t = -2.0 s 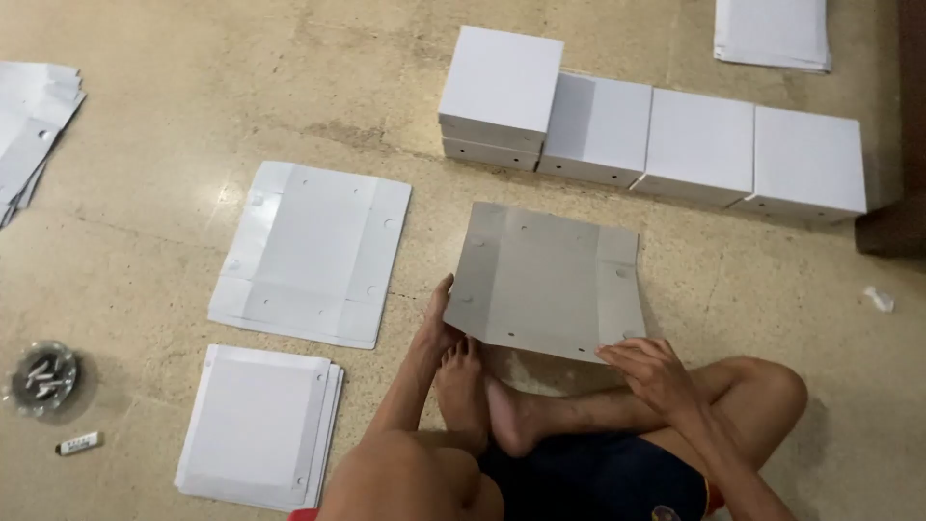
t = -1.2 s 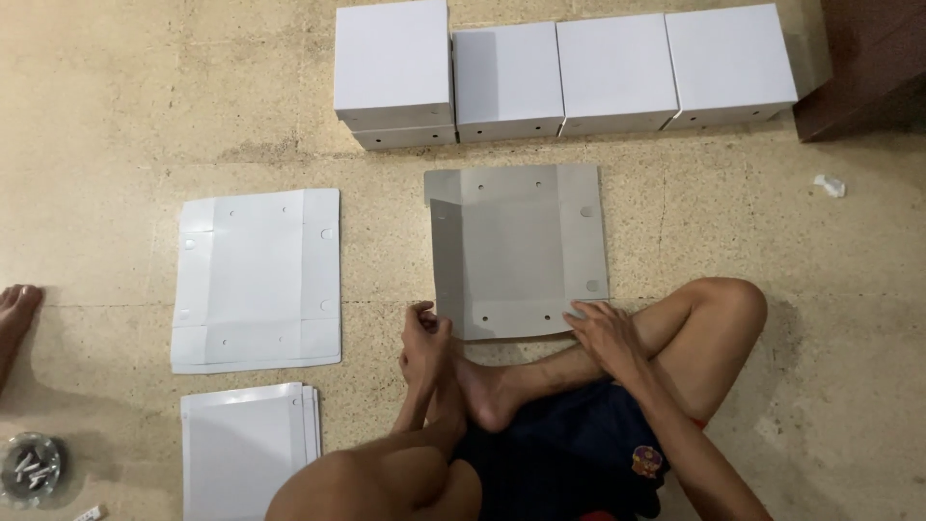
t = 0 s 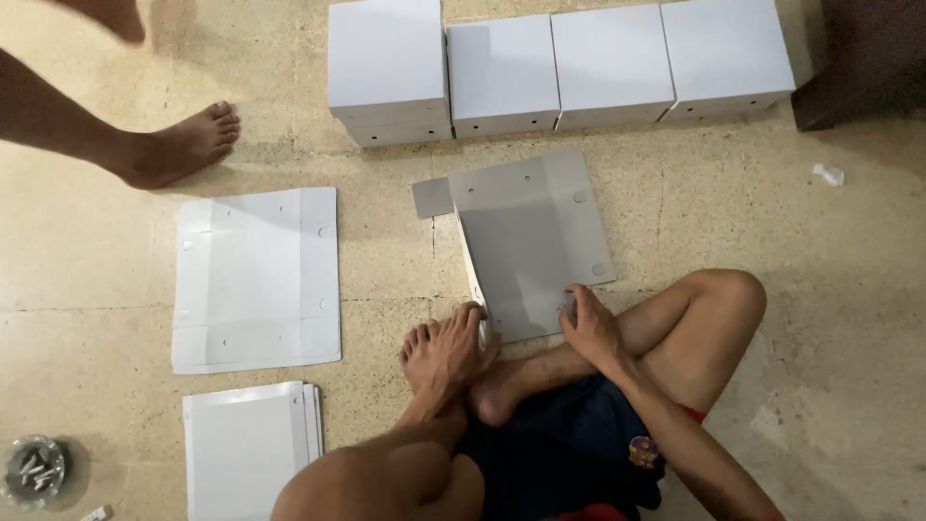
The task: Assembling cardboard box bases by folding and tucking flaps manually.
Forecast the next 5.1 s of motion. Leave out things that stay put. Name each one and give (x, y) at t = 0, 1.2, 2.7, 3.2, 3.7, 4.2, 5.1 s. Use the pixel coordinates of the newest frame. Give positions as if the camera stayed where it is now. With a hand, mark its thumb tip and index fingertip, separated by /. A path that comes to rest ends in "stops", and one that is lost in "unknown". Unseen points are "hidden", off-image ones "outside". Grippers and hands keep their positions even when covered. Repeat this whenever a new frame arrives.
grey and white cardboard box blank: (521, 246) (518, 239) (502, 252) stops
left hand: (492, 350)/(478, 327) (539, 309)/(534, 295) (544, 324)/(546, 274) (548, 321)/(546, 273) (547, 322)/(544, 274) (548, 318)/(541, 267) (548, 312)/(550, 272)
right hand: (563, 309)/(568, 290) (550, 320)/(565, 282) (535, 302)/(545, 281) (542, 278)/(549, 258) (531, 216)/(541, 199) (548, 296)/(555, 272) (534, 338)/(552, 317)

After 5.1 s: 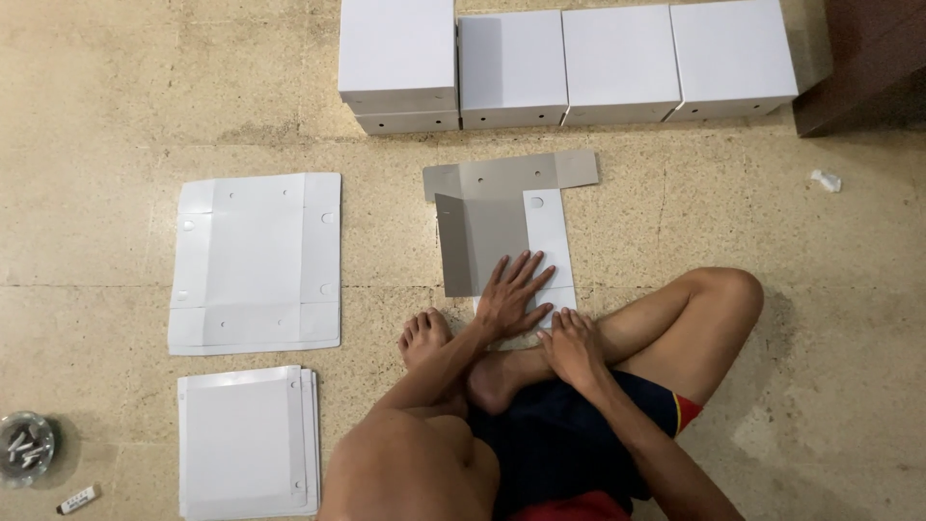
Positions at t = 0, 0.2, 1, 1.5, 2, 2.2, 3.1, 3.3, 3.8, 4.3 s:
left hand: (553, 307)/(556, 267) (552, 308)/(556, 268) (554, 325)/(553, 271) (555, 326)/(554, 268) (554, 314)/(547, 263) stops
right hand: (536, 333)/(555, 312) (535, 334)/(553, 317) (544, 262)/(555, 250) (542, 209)/(554, 195) (546, 292)/(558, 276) (546, 307)/(560, 292) (535, 215)/(548, 191) (533, 206)/(548, 186) (528, 196)/(541, 169) (526, 204)/(535, 176)

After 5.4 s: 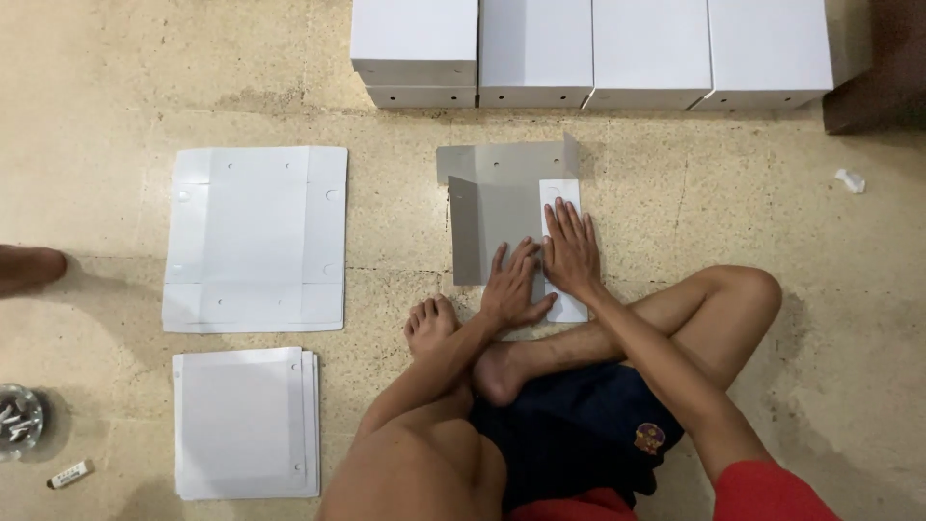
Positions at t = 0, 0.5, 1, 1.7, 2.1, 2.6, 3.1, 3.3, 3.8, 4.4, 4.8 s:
left hand: (557, 296)/(540, 265) (556, 283)/(537, 257) (554, 285)/(548, 254) (522, 296)/(498, 263) (526, 312)/(510, 271) (504, 313)/(510, 282) (502, 285)/(497, 248) (510, 271)/(498, 229) (511, 234)/(503, 190) (531, 254)/(504, 207) (521, 292)/(500, 244)
right hand: (546, 239)/(545, 206) (522, 278)/(528, 249) (506, 318)/(515, 264) (502, 316)/(521, 251) (527, 311)/(514, 250) (510, 320)/(502, 257) (502, 317)/(504, 259) (492, 322)/(507, 264) (494, 322)/(500, 260) (488, 322)/(505, 264) (495, 317)/(503, 254)

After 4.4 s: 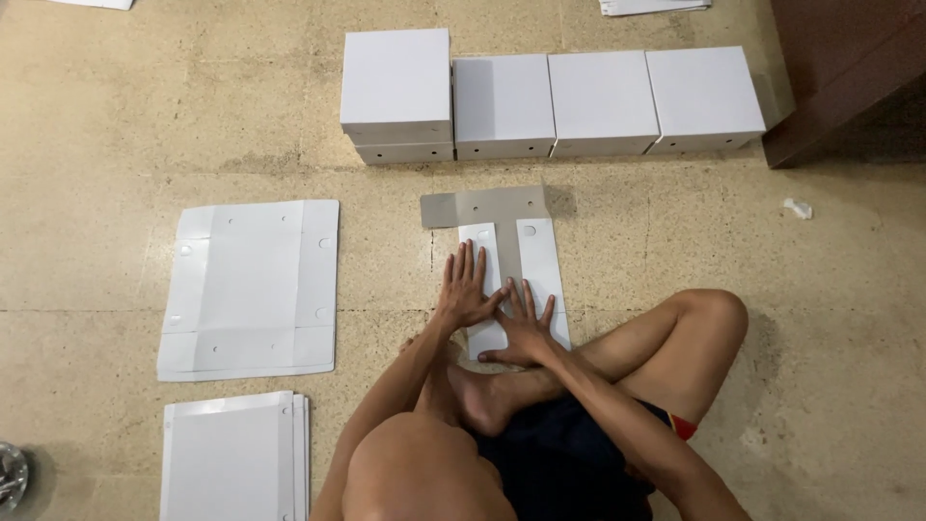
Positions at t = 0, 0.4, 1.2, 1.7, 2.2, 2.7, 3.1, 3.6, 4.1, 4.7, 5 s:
left hand: (510, 290)/(484, 249) (503, 327)/(482, 283) (487, 309)/(483, 275) (483, 270)/(478, 237) (498, 263)/(481, 233) (494, 246)/(447, 230) (489, 247)/(464, 220) (493, 246)/(481, 220) (502, 242)/(482, 196) (498, 248)/(476, 218) (496, 252)/(476, 220)
right hand: (472, 357)/(488, 301) (479, 352)/(485, 292) (470, 362)/(487, 292) (472, 359)/(483, 292) (469, 345)/(482, 298) (471, 335)/(484, 300) stops

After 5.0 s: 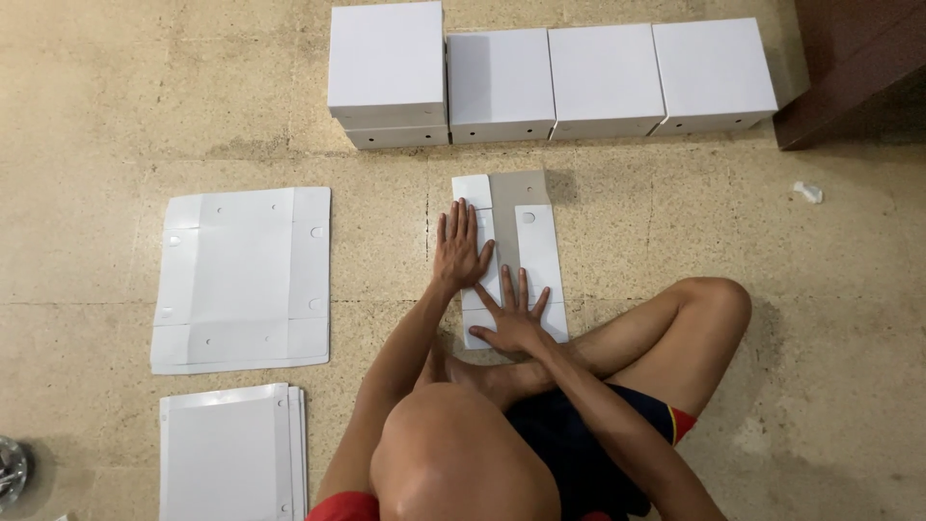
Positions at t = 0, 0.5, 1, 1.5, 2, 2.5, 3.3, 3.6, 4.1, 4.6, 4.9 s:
left hand: (494, 241)/(473, 208) (493, 240)/(473, 207) (493, 241)/(474, 206) (493, 242)/(474, 206) (493, 222)/(471, 189) (497, 238)/(475, 205) (490, 224)/(478, 188) (490, 236)/(479, 208) (498, 277)/(486, 244) (523, 324)/(508, 274) (531, 332)/(511, 273)
right hand: (465, 327)/(476, 285) (464, 326)/(476, 283) (464, 326)/(476, 283) (464, 326)/(476, 283) (466, 326)/(474, 282) (466, 327)/(475, 283) (468, 327)/(475, 281) (467, 327)/(480, 279) (493, 332)/(498, 270) (498, 322)/(500, 267) (492, 314)/(497, 263)

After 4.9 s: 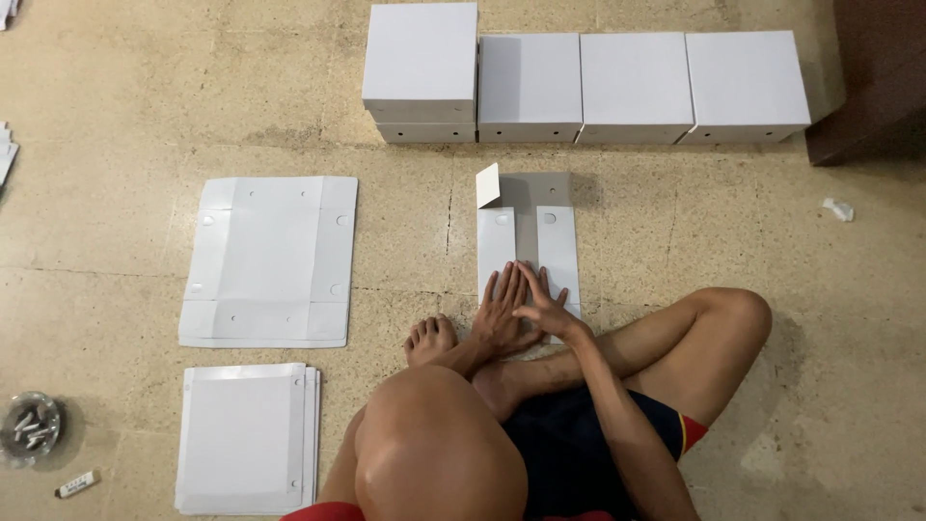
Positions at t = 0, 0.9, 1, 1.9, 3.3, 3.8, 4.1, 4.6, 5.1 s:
left hand: (544, 331)/(528, 272) (550, 328)/(545, 279) stops
right hand: (506, 311)/(515, 262) (548, 297)/(553, 276) (546, 293)/(552, 268) (550, 295)/(558, 272) (542, 334)/(562, 309) (538, 270)/(560, 260) (540, 243)/(559, 233) (543, 228)/(561, 212) (545, 229)/(560, 209)

